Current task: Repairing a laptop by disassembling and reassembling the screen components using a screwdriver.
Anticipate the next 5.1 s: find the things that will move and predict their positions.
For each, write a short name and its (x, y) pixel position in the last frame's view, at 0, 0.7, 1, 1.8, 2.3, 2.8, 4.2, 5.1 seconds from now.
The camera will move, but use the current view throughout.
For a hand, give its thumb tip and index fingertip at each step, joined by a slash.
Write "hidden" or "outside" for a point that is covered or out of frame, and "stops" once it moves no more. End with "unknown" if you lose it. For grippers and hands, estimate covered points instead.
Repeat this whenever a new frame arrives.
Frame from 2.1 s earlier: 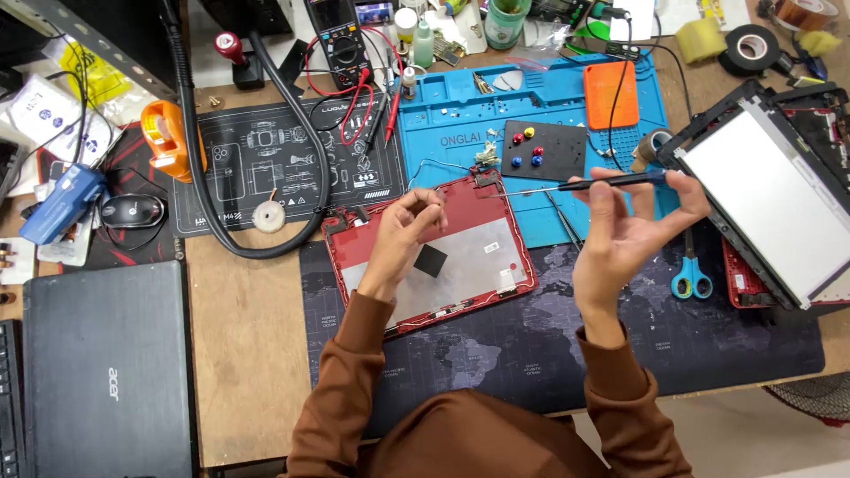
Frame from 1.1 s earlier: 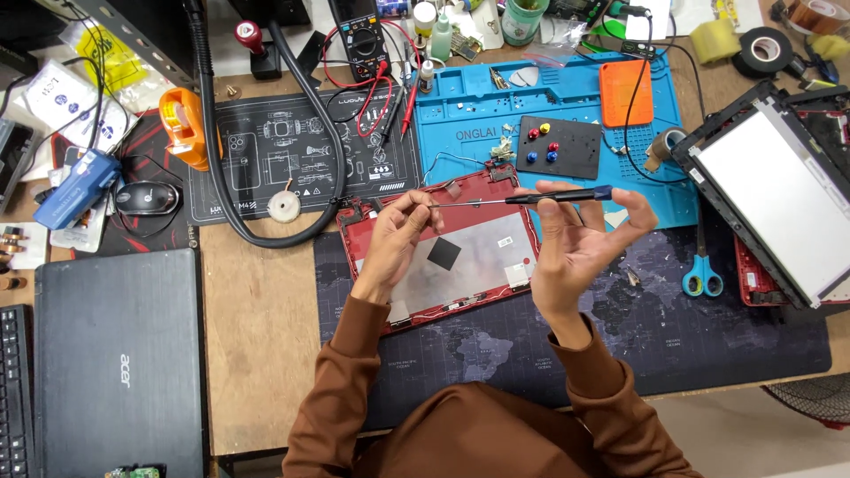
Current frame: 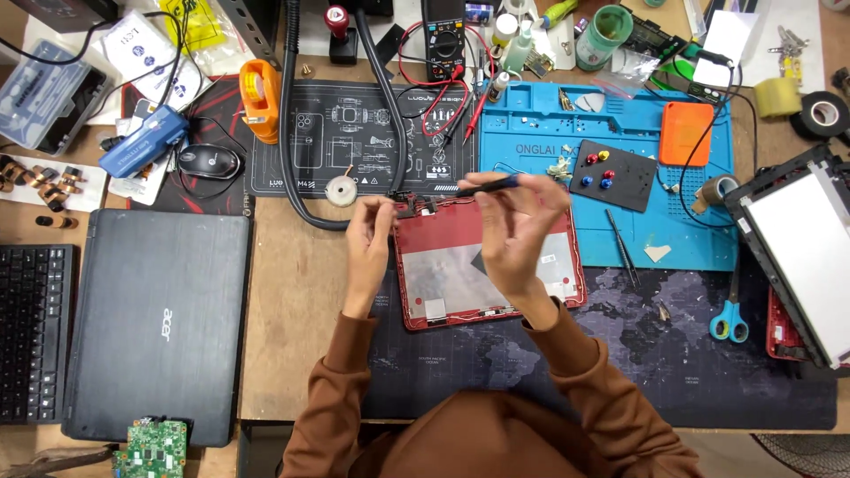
black precision screwdriver with blue cap: (470, 190) (412, 196) (408, 188) (407, 186) (409, 184) (405, 180) (577, 164) (648, 156)
left hand: (388, 207)/(394, 206) (405, 226)/(407, 217) (402, 228)/(408, 219) (402, 229)/(408, 219) (402, 229)/(410, 219) (400, 229)/(409, 217) (422, 219)/(423, 210) (549, 123)/(552, 125)
right hand: (481, 191)/(521, 180) (418, 197)/(423, 181) (403, 187)/(409, 170) (401, 190)/(410, 173) (411, 185)/(419, 177) (403, 178)/(399, 172) (577, 164)/(623, 154) (640, 160)/(665, 155)

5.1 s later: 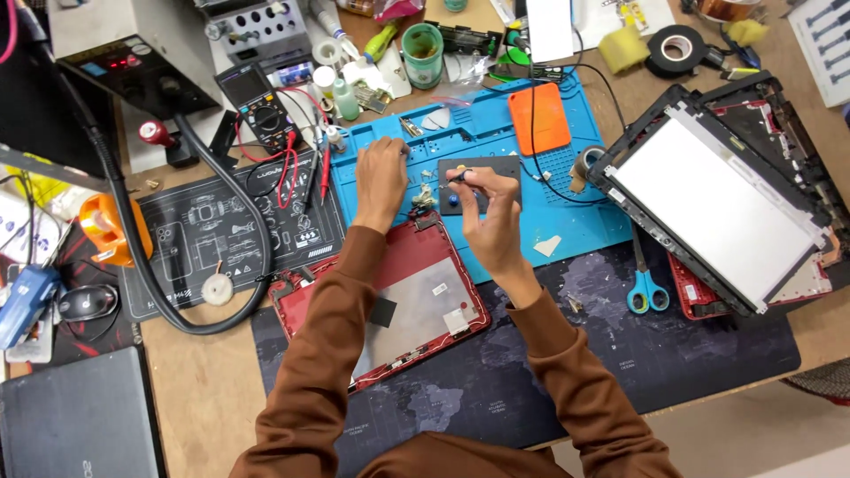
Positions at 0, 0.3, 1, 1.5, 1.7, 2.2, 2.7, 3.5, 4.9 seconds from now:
black precision screwdriver with blue cap: (458, 178) (460, 174) (466, 174) (483, 179) (502, 185) (495, 234) (455, 255) (456, 256) (444, 217)
left hand: (402, 154)/(406, 154) (407, 151)/(408, 156) (407, 152)/(410, 155) (401, 152)/(405, 152) (402, 174)/(406, 174) (394, 242)/(396, 239) (366, 271)/(370, 268) (376, 273)/(372, 262) (428, 242)/(434, 232)
right hand: (456, 182)/(471, 173) (458, 177)/(473, 169) (467, 178)/(485, 167) (483, 183)/(512, 172) (511, 183)/(550, 173) (519, 234)/(576, 227) (481, 253)/(531, 242) (480, 251)/(532, 241) (446, 216)/(461, 201)

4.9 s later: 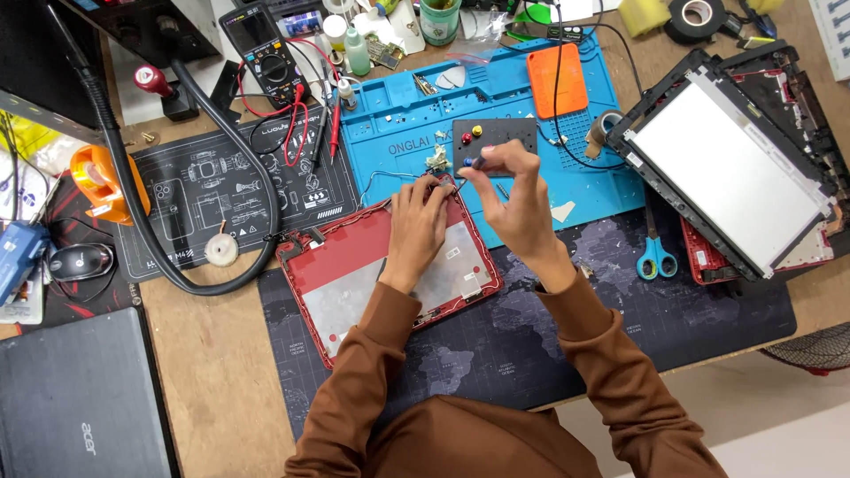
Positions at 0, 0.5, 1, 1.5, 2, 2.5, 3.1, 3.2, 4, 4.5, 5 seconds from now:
black precision screwdriver with blue cap: (471, 169) (470, 165) (466, 163) (469, 164) (471, 162) (471, 169) (470, 168) (467, 163) (519, 154) (534, 144) (532, 154)
left hand: (442, 203)/(449, 193) (442, 204)/(449, 193) (443, 204)/(449, 193) (443, 204)/(450, 193) (443, 203)/(450, 193) (443, 204)/(450, 194) (444, 204)/(450, 194) (444, 204)/(450, 194) (438, 158)/(444, 155) (424, 113)/(422, 118) (421, 110)/(420, 115)
right hand: (472, 169)/(491, 151) (464, 166)/(485, 146) (475, 163)/(477, 144) (480, 162)/(485, 143) (466, 163)/(487, 144) (467, 168)/(486, 158) (469, 168)/(486, 159) (468, 159)/(474, 149) (520, 154)/(544, 132) (532, 149)/(555, 128) (530, 158)/(555, 139)

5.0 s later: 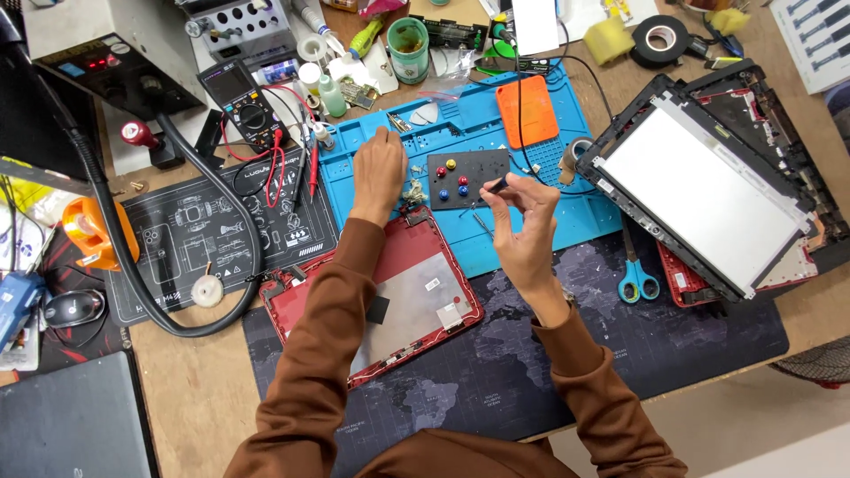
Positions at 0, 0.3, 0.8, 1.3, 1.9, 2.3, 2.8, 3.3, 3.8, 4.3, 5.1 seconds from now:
black precision screwdriver with blue cap: (493, 190) (486, 206) (490, 204) (446, 224) (408, 234) (403, 240) (364, 249) (248, 294) (202, 323) (181, 334) (177, 337)
left hand: (397, 145)/(397, 149) (382, 162)/(382, 163) (379, 219)/(377, 215) (375, 253)/(365, 244) (356, 254)/(346, 248) (353, 258)/(344, 254) (317, 276)/(308, 271) (231, 293)/(241, 294) (245, 311)/(248, 296) (242, 313)/(243, 298) (248, 317)/(253, 312)
right hand: (492, 193)/(513, 176) (485, 208)/(506, 196) (488, 201)/(514, 184) (456, 218)/(505, 202) (430, 225)/(474, 207) (429, 229)/(470, 211) (393, 230)/(435, 210) (277, 280)/(285, 262) (227, 316)/(214, 303) (210, 322)/(188, 312) (193, 334)/(180, 322)

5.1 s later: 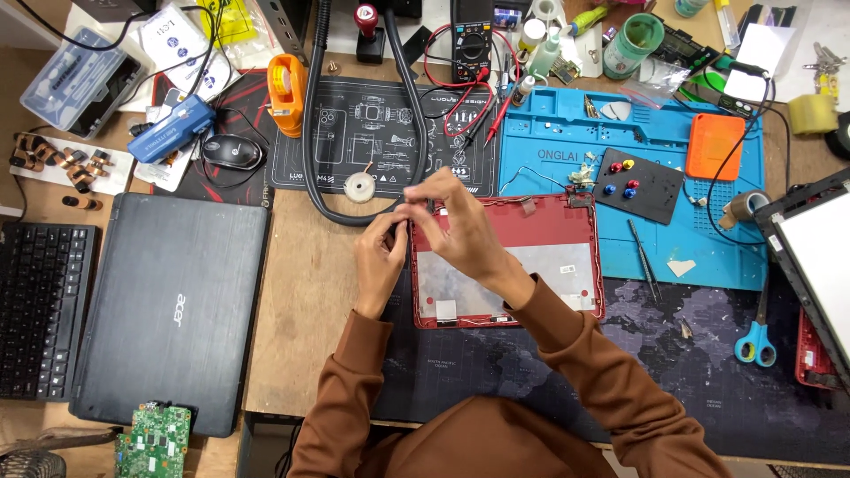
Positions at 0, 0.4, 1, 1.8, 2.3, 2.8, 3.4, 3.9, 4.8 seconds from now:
black precision screwdriver with blue cap: (413, 203) (418, 189) (408, 196) (561, 178) (682, 246) (685, 267) stops
red laptop screen back cover: (506, 262) (506, 262) (506, 262) (506, 262) (506, 262) (503, 262) (509, 265) (536, 230) (534, 237)
left hand: (402, 223)/(409, 220) (401, 223)/(411, 217) (401, 221)/(410, 218) (419, 215)/(433, 206) (519, 217)/(518, 199) (521, 226)/(516, 194) (517, 220)/(498, 204) (502, 202)/(481, 183) (700, 292)/(692, 252)
right hand: (404, 210)/(409, 193) (408, 203)/(408, 189) (403, 202)/(399, 193) (553, 193)/(574, 175) (688, 251)/(689, 228) (597, 300)/(604, 283) (604, 280)/(614, 260) (590, 254)/(607, 231) (758, 273)/(773, 249)

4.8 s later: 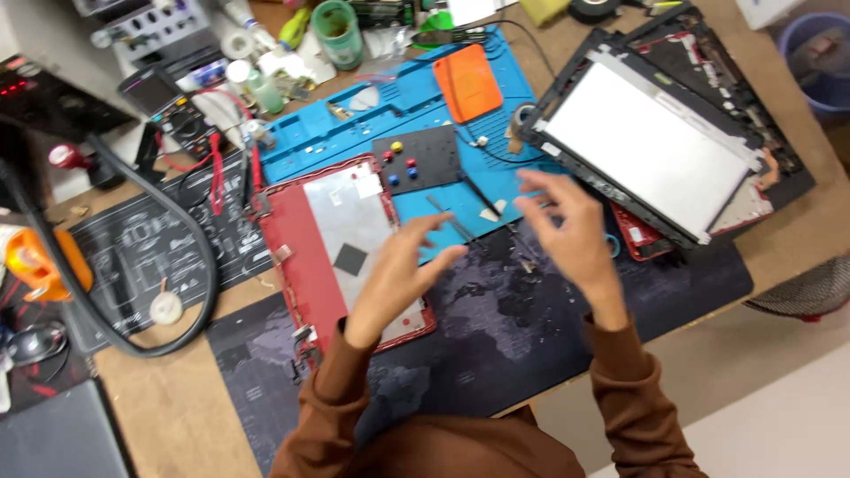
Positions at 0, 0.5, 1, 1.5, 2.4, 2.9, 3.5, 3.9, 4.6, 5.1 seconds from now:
white-backed LCD panel: (647, 143) (636, 142) (641, 139) (666, 128) (318, 278) (191, 338) (207, 331) (209, 328) (203, 334) (213, 332)
left hand: (466, 254)/(453, 215) (603, 168)/(609, 172) (606, 171)/(606, 177) (626, 164)/(626, 157) (266, 289)/(265, 280) (131, 353)/(129, 345) (141, 344)/(142, 331) (144, 335)/(143, 323) (144, 343)/(145, 334) (152, 337)/(152, 330)
right hand: (518, 201)/(519, 172) (657, 111)/(681, 94) (663, 93)/(694, 90) (710, 64)/(718, 76) (368, 248)/(365, 238) (266, 266)/(256, 253) (274, 267)/(263, 265) (267, 280)/(263, 270) stops

